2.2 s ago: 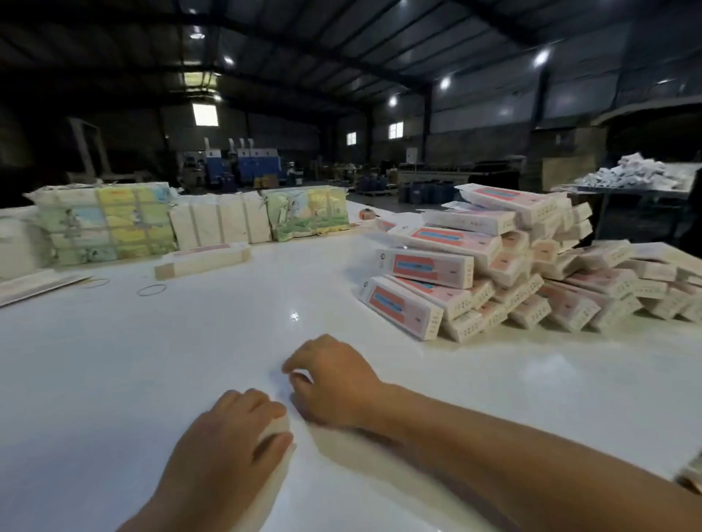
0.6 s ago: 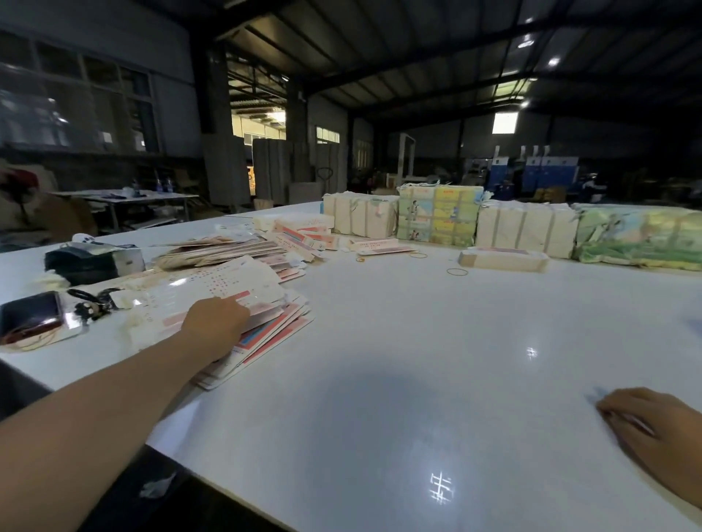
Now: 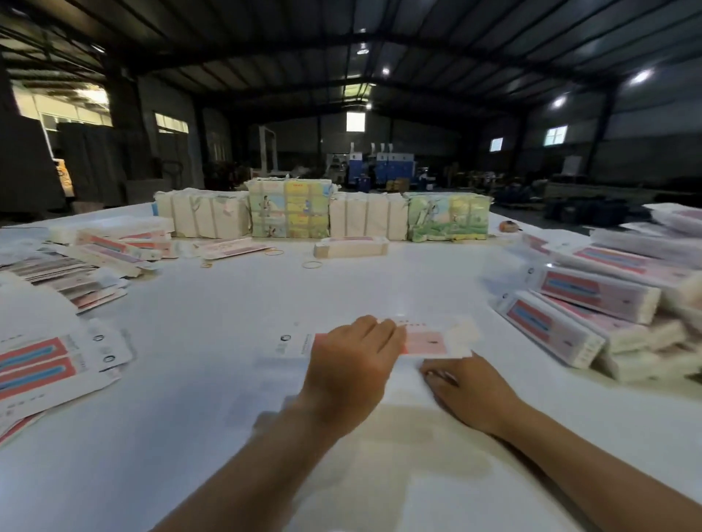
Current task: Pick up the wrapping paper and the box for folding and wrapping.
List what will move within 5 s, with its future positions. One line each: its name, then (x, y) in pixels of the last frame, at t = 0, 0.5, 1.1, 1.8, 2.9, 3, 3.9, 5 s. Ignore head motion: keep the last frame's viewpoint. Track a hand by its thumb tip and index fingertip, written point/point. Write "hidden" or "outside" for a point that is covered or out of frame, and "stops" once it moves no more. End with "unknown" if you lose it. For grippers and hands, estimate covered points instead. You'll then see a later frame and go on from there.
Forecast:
pink and white toothbrush carton: (373, 341) (370, 358) (361, 368) (361, 371) (341, 377) (342, 377) (360, 390) (349, 385)
left hand: (382, 341)/(393, 337) (373, 356)/(386, 346) (403, 402)/(369, 342) (415, 390)/(379, 322) (409, 373)/(369, 345) (410, 374)/(370, 348) (431, 379)/(390, 351) (420, 372)/(380, 341)
right hand: (429, 373)/(416, 373) (462, 322)/(437, 334) (446, 333)/(439, 305) (415, 381)/(408, 359) (425, 354)/(436, 310) (423, 355)/(435, 309) (440, 344)/(426, 350) (433, 327)/(410, 349)

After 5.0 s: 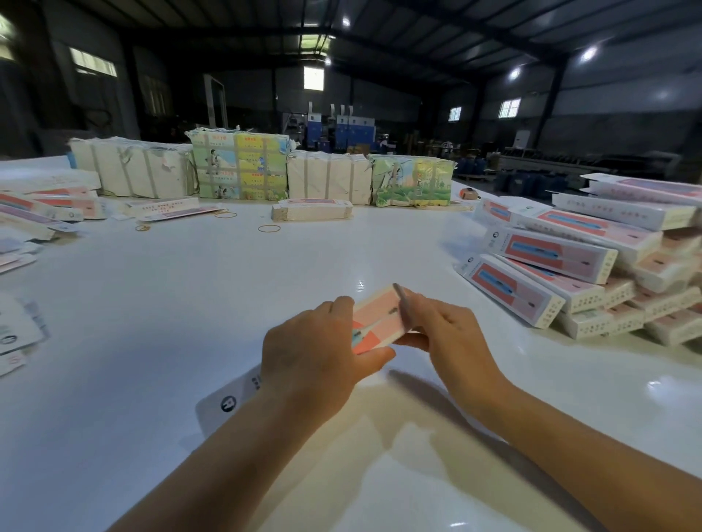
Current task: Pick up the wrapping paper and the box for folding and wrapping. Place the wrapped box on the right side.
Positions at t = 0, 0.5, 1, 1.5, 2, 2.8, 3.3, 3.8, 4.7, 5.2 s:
pink and white toothbrush carton: (316, 355) (317, 345) (317, 356) (316, 351) (309, 353) (312, 309) outside outside stops
left hand: (393, 338)/(349, 307) (393, 349)/(360, 291) (369, 387)/(343, 333) (394, 341)/(352, 303) (389, 331)/(346, 300) (374, 343)/(350, 303) unknown
right hand: (408, 290)/(382, 314) (406, 307)/(387, 301) (421, 323)/(388, 323) (400, 309)/(396, 283) (396, 315)/(374, 309) (386, 338)/(377, 287) outside (684, 109)/(697, 75) unknown

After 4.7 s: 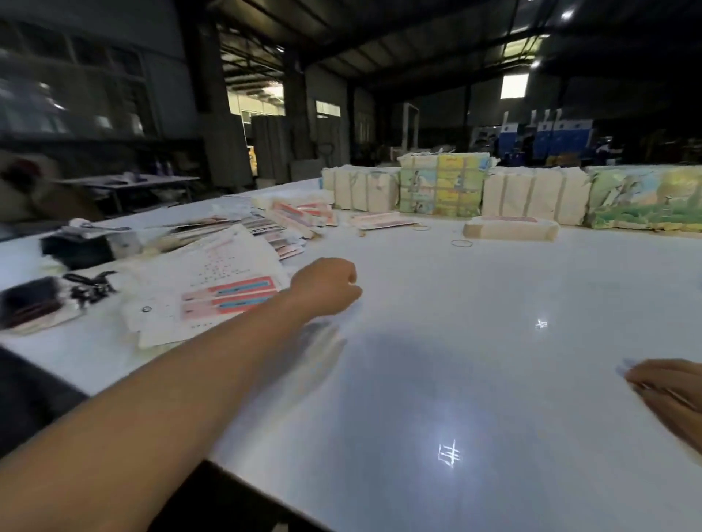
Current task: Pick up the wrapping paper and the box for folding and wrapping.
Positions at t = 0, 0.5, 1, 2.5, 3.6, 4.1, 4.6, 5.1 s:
pink and white toothbrush carton: (225, 301) hidden hidden (584, 336) (512, 345) (496, 355) (514, 357) (508, 366)

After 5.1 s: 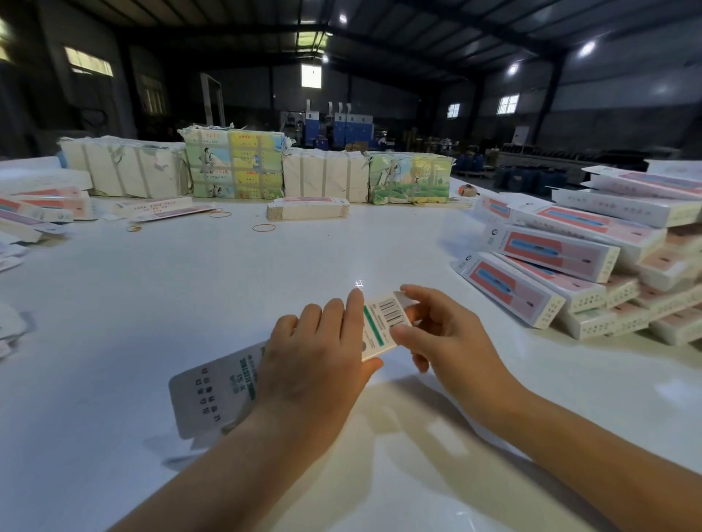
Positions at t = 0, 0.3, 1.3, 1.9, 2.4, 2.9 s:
pink and white toothbrush carton: (296, 362) (297, 366) (297, 368) (304, 359) (302, 365) (312, 381)
left hand: (363, 369)/(334, 298) (365, 366)/(337, 296) (369, 372)/(339, 304) (372, 369)/(343, 298) (373, 365)/(340, 296) (385, 385)/(359, 314)
right hand: (391, 322)/(390, 290) (400, 317)/(379, 308) (407, 300)/(381, 319) (415, 307)/(386, 308) (404, 318)/(395, 275) (409, 310)/(394, 328)

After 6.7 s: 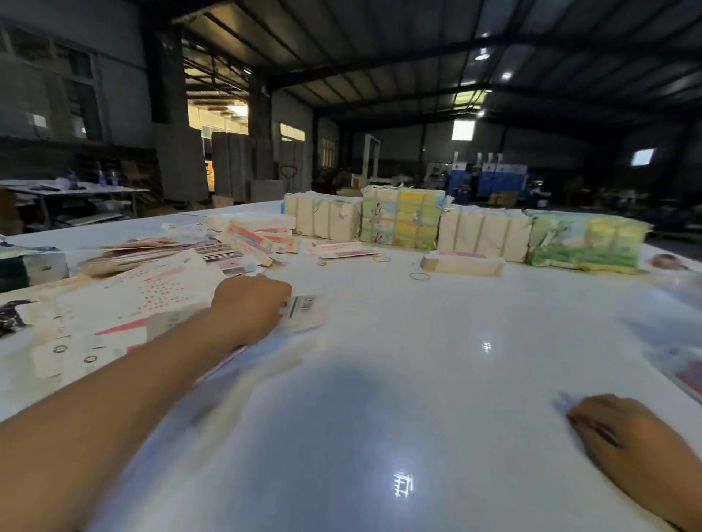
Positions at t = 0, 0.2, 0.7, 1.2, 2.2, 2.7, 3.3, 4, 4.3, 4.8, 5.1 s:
pink and white toothbrush carton: hidden (404, 356) (477, 414) (473, 411) (476, 400) (469, 402) (474, 406) (475, 407) (477, 391) (508, 389) (500, 389)

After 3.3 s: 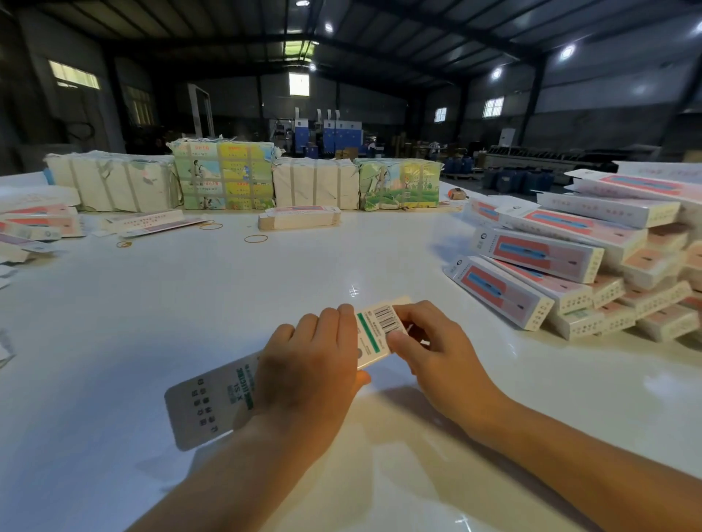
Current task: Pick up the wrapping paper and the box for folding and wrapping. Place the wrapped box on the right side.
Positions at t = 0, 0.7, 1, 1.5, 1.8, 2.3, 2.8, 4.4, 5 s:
pink and white toothbrush carton: (294, 366) (293, 368) (278, 355) (300, 345) (292, 348) (283, 356) (285, 361) hidden hidden
left hand: (356, 404)/(326, 333) (367, 378)/(333, 315) (386, 332)/(339, 299) (393, 341)/(353, 289) (402, 333)/(357, 287) (391, 330)/(359, 295) (383, 317)/(354, 291) unknown
right hand: (391, 329)/(374, 321) (383, 325)/(374, 295) (387, 319)/(359, 300) (395, 336)/(384, 280) (394, 325)/(386, 285) (396, 322)/(385, 282) (379, 323)/(375, 276) unknown

